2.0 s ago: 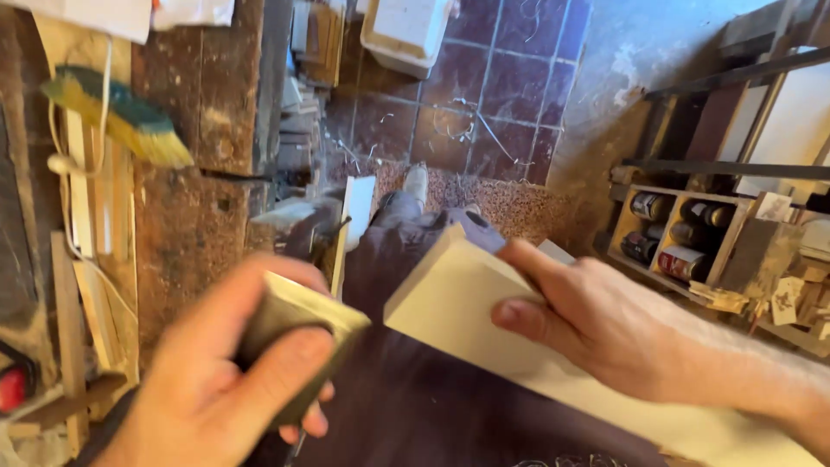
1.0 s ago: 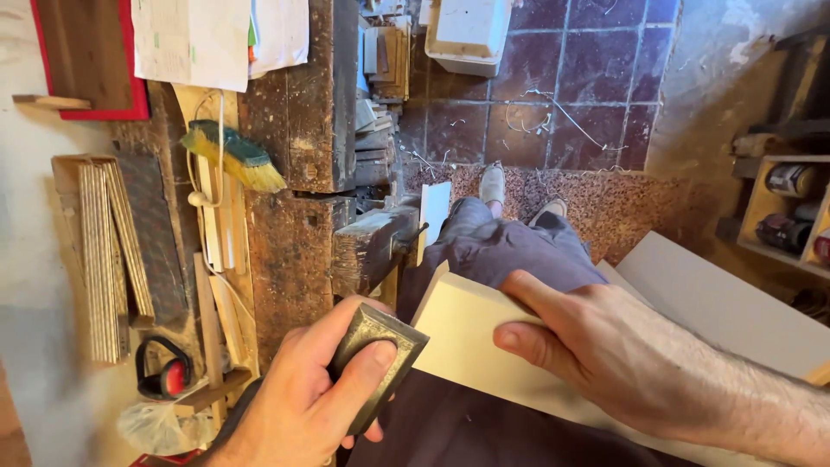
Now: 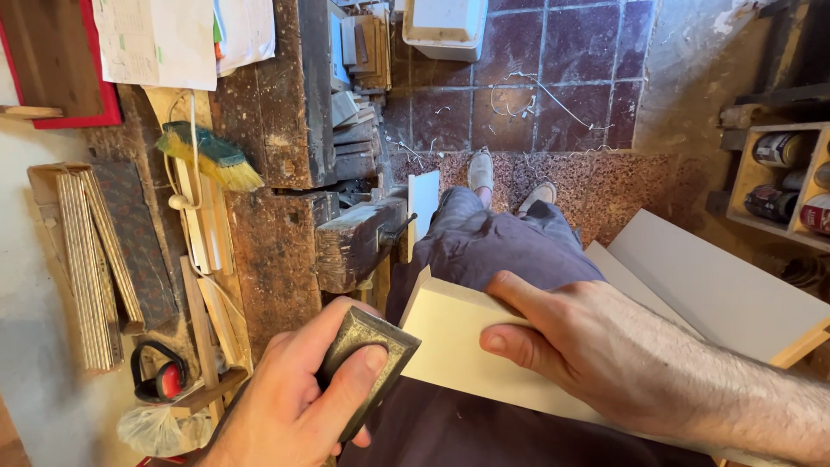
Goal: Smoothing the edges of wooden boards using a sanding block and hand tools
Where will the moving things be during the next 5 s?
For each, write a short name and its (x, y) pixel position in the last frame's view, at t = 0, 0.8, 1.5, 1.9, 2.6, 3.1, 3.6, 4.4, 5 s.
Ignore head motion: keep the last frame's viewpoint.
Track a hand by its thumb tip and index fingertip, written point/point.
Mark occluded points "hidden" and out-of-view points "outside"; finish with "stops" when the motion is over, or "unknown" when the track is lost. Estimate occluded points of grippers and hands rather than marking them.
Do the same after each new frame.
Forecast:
wide metal chisel with dark handle: (363, 363) (372, 351) (363, 353) (362, 360) (370, 312) (236, 261) (300, 225) (425, 237) (379, 254)
long narrow white board: (532, 363) (527, 365) (524, 358) (524, 354) (512, 349) (505, 211) (542, 169) (653, 278) (636, 183)
left hand: (384, 350)/(386, 353) (393, 345)/(379, 354) (380, 347)/(383, 348) (377, 349)/(379, 352) (389, 306)/(386, 315) (285, 275)/(306, 209) (443, 244)/(378, 132) (581, 266)/(589, 213) (426, 273)/(419, 185)
right hand: (485, 340)/(517, 333) (478, 346)/(510, 335) (478, 336)/(515, 329) (476, 335)/(515, 326) (469, 337)/(501, 320) (523, 223)/(556, 208) (575, 191)/(564, 201) (672, 367)/(580, 143) (630, 329)/(578, 78)

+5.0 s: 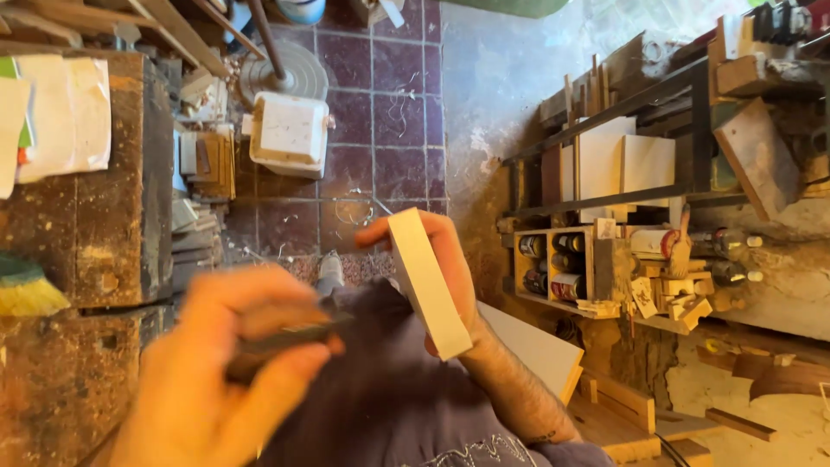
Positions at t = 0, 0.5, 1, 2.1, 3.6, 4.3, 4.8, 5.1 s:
wide metal chisel with dark handle: (283, 342) (381, 375) (388, 375) (383, 367) (321, 340) (355, 303) (363, 290) (346, 314)
long narrow white board: (428, 283) (411, 291) (406, 297) (379, 292) (421, 248) (423, 230) stops
left hand: (317, 351)/(310, 293) (374, 396)/(406, 346) (371, 400)/(389, 357) (386, 387)/(339, 357) (390, 353)/(351, 318) (411, 285)/(368, 254) (393, 274)/(380, 244) (373, 274)/(370, 263)
right hand: (434, 357)/(395, 229) (392, 283)/(383, 240) (375, 325)/(382, 243) (362, 309)/(370, 244) (371, 327)/(418, 215) (382, 269)/(426, 212) (397, 251)/(430, 204) (380, 255)/(428, 205)

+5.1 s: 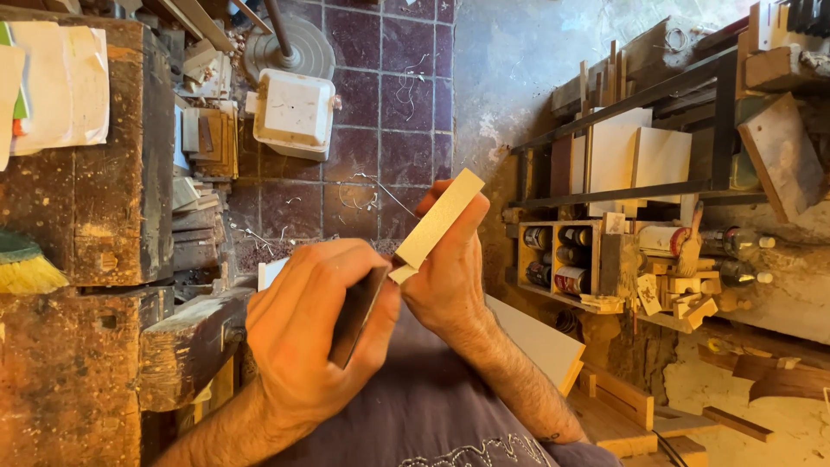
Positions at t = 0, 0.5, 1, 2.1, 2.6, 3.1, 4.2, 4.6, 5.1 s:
wide metal chisel with dark handle: (357, 315) (340, 305) (347, 309) (383, 373) (390, 384) (393, 390) (377, 390) (363, 370) (360, 342)
long narrow white board: (440, 221) (443, 217) (444, 236) (472, 329) (479, 335) (482, 344) (468, 337) (469, 326) (431, 411)
left hand: (388, 273)/(385, 260) (370, 274)/(382, 251) (394, 270)/(387, 252) (388, 396)/(398, 356) (397, 403)/(415, 363) (395, 409)/(412, 367) (347, 413)/(355, 379) (360, 396)/(371, 336) (351, 361)/(361, 279)
right hand: (390, 246)/(444, 195) (375, 250)/(445, 194) (382, 262)/(445, 219) (436, 378)/(454, 308) (446, 381)/(467, 314) (441, 385)/(465, 323) (422, 384)/(459, 324) (420, 364)/(461, 313) (417, 387)/(381, 327)

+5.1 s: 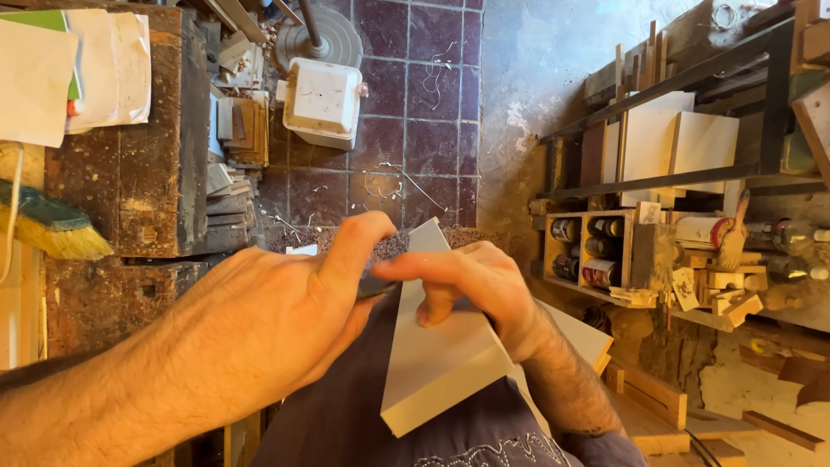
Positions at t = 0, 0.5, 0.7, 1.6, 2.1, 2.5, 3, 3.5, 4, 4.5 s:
wide metal chisel with dark handle: (372, 288) (345, 272) (330, 263) (228, 217) (350, 313) (393, 319) (373, 314) (334, 325) (299, 279) (390, 162)
long narrow white board: (438, 348) (436, 328) (423, 328) (440, 280) (443, 285) (463, 284) (468, 282) (493, 226) (591, 158) (459, 225)
left hand: (362, 306)/(374, 226) (349, 287)/(355, 213) (348, 279)/(350, 203) (291, 236)/(312, 185) (410, 331)/(394, 281) (422, 301)/(404, 281) (416, 319)/(396, 244) (398, 326)/(389, 298) (364, 267)/(354, 283) (438, 165)/(428, 143)
right hand: (424, 321)/(391, 266) (416, 322)/(409, 249) (407, 321)/(398, 237) (395, 325)/(421, 179) (412, 323)/(412, 205) (406, 314)/(410, 207) (415, 314)/(430, 199) (450, 268)/(460, 145) (537, 198)/(574, 133) (429, 337)/(457, 364)

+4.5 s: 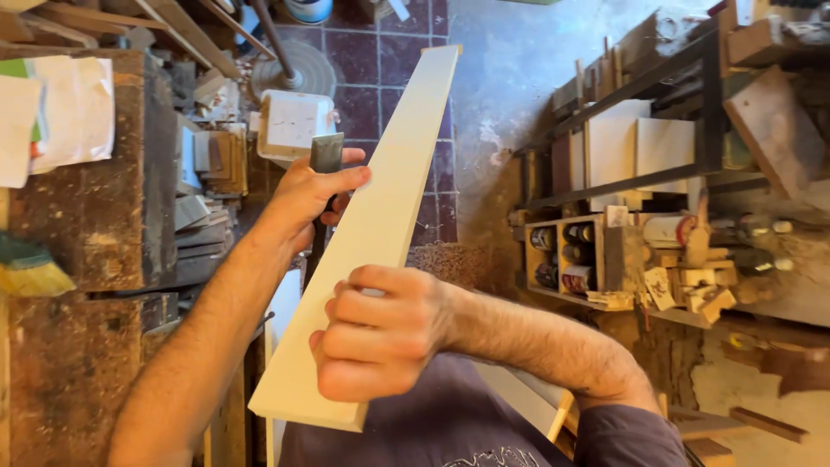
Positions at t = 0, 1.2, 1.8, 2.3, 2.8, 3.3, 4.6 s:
wide metal chisel with dark handle: (324, 175) (292, 165) (136, 245) (199, 275) (225, 284) (227, 294) (293, 182)
long narrow white board: (376, 227) (577, 116) (450, 277) (432, 291) (384, 329) (383, 334) (393, 333)
left hand: (368, 175)/(362, 155) (316, 169)/(293, 138) (144, 206)/(142, 213) (210, 259)/(219, 276) (241, 273)/(229, 287) (248, 280)/(239, 291) (312, 168)/(305, 183)
right hand: (312, 325)/(349, 352) (668, 66)/(645, 42) (453, 275)/(443, 271) (424, 265)/(428, 255) (375, 319)/(395, 304) (370, 324)/(396, 317) (373, 334)/(399, 308)

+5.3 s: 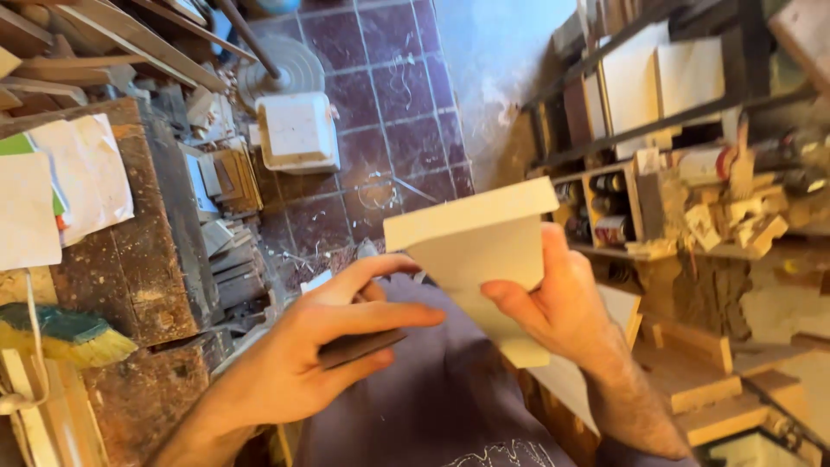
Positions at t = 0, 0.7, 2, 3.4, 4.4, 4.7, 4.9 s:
wide metal chisel with dark handle: (359, 348) (367, 360) (305, 321) (316, 410) (328, 432) (328, 432) (336, 431)
long narrow white board: (480, 259) (454, 317) (378, 262) (359, 357) (370, 362) (369, 362) (365, 368)
left hand: (398, 348)/(438, 323) (395, 379)/(440, 343) (333, 304)/(341, 286) (341, 417)/(356, 436) (348, 439)/(370, 438) (348, 442)/(370, 452) (351, 440)/(370, 460)
right hand: (492, 286)/(527, 243) (507, 383)/(412, 256) (393, 290)/(374, 241) (365, 415)/(365, 326) (383, 420)/(379, 330) (385, 421)/(378, 331) (380, 426)/(374, 335)

